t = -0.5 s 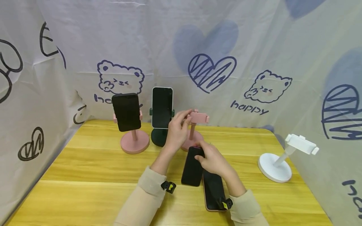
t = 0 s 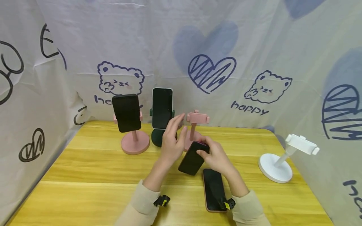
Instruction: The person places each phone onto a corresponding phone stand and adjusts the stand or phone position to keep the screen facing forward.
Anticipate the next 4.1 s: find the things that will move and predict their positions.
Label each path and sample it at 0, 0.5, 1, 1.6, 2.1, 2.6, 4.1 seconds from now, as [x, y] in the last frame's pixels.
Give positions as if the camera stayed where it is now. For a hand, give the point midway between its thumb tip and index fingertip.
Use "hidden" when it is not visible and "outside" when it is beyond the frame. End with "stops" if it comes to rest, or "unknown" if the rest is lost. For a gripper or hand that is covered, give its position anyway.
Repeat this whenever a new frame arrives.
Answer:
black phone with purple edge: [194, 158] [194, 151] [196, 143] [192, 145] [191, 150] [189, 143] [188, 143]
left hand: [185, 121] [188, 135] [190, 142] [185, 145] [184, 149] [183, 136] [187, 140]
right hand: [195, 144] [198, 139] [203, 135] [198, 141] [194, 147] [196, 144] [191, 142]

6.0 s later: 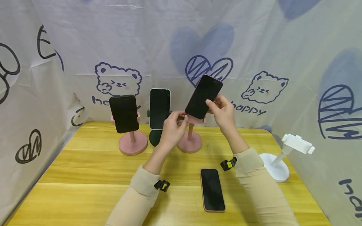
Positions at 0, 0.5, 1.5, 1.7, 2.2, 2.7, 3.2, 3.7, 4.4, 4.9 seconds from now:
black phone with purple edge: [204, 97] [204, 100] [203, 100] [203, 100] [202, 101] [199, 102] [197, 103] stops
right hand: [204, 100] [204, 101] [202, 102] [202, 102] [202, 104] [199, 104] [199, 101] [205, 91] stops

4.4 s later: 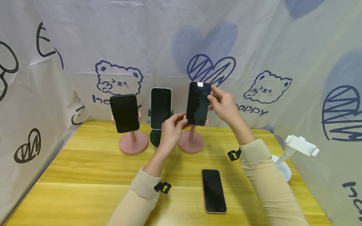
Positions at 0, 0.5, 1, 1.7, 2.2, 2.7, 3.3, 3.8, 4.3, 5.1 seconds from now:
black phone with purple edge: [199, 104] [198, 105] [198, 107] [198, 109] [197, 111] [197, 112] [197, 114] stops
right hand: [207, 92] [206, 93] [206, 95] [205, 97] [205, 99] [205, 100] [205, 103] [204, 106] [205, 106] [225, 115]

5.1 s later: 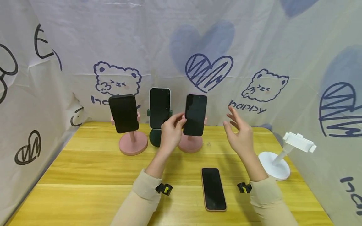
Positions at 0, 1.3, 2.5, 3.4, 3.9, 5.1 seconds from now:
white phone stand: [282, 154] [283, 154] [245, 145] [221, 141] stops
right hand: [223, 114] [280, 147] [242, 136] [219, 132] [220, 132] [239, 122]

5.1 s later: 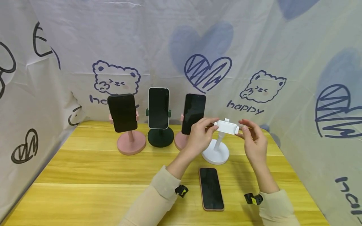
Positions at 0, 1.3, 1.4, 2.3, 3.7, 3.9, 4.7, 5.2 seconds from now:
phone in pink case: [212, 189] [212, 189] [212, 189] [212, 190] [215, 191] [214, 189] [205, 167] [200, 153]
left hand: [215, 123] [213, 125] [211, 128] [210, 178] [208, 187] [208, 184] [200, 161] [195, 148]
right hand: [238, 123] [232, 127] [232, 127] [231, 128] [231, 128] [232, 128] [234, 124] [219, 129]

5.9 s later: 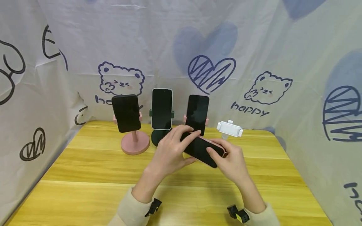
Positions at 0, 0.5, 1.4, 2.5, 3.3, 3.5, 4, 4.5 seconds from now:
phone in pink case: [203, 149] [205, 136] [200, 137] [208, 140] [245, 113] [250, 110] [246, 112] [245, 112]
white phone stand: [226, 136] [226, 136] [226, 136] [226, 136] [226, 136] [226, 136] [224, 142] [223, 142]
left hand: [197, 144] [189, 132] [190, 137] [195, 129] [210, 119] [216, 122] stops
right hand: [205, 144] [214, 137] [208, 138] [206, 141] [240, 117] [244, 113] [242, 113] [238, 115]

